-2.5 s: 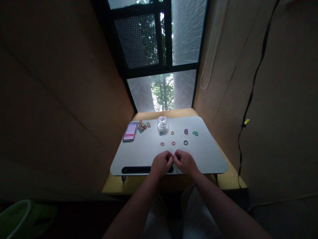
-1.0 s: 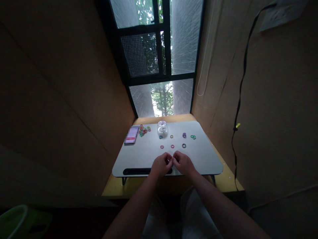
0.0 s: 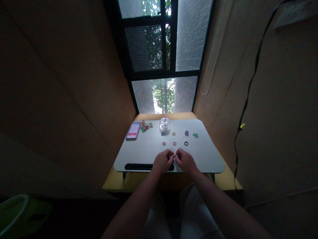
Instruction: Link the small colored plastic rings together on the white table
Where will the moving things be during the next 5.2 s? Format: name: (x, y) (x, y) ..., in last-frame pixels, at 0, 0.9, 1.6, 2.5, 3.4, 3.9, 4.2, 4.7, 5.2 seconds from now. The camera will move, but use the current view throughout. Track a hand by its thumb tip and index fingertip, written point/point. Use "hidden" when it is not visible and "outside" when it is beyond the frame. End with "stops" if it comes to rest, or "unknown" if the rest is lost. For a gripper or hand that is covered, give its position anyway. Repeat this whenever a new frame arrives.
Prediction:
small orange plastic ring: (175, 155) (173, 155) (164, 147) (170, 150) (174, 154) stops
left hand: (173, 156)/(173, 156) (171, 156)/(173, 154) (165, 146)/(163, 145) (171, 150)/(169, 149) (173, 155)/(172, 155) stops

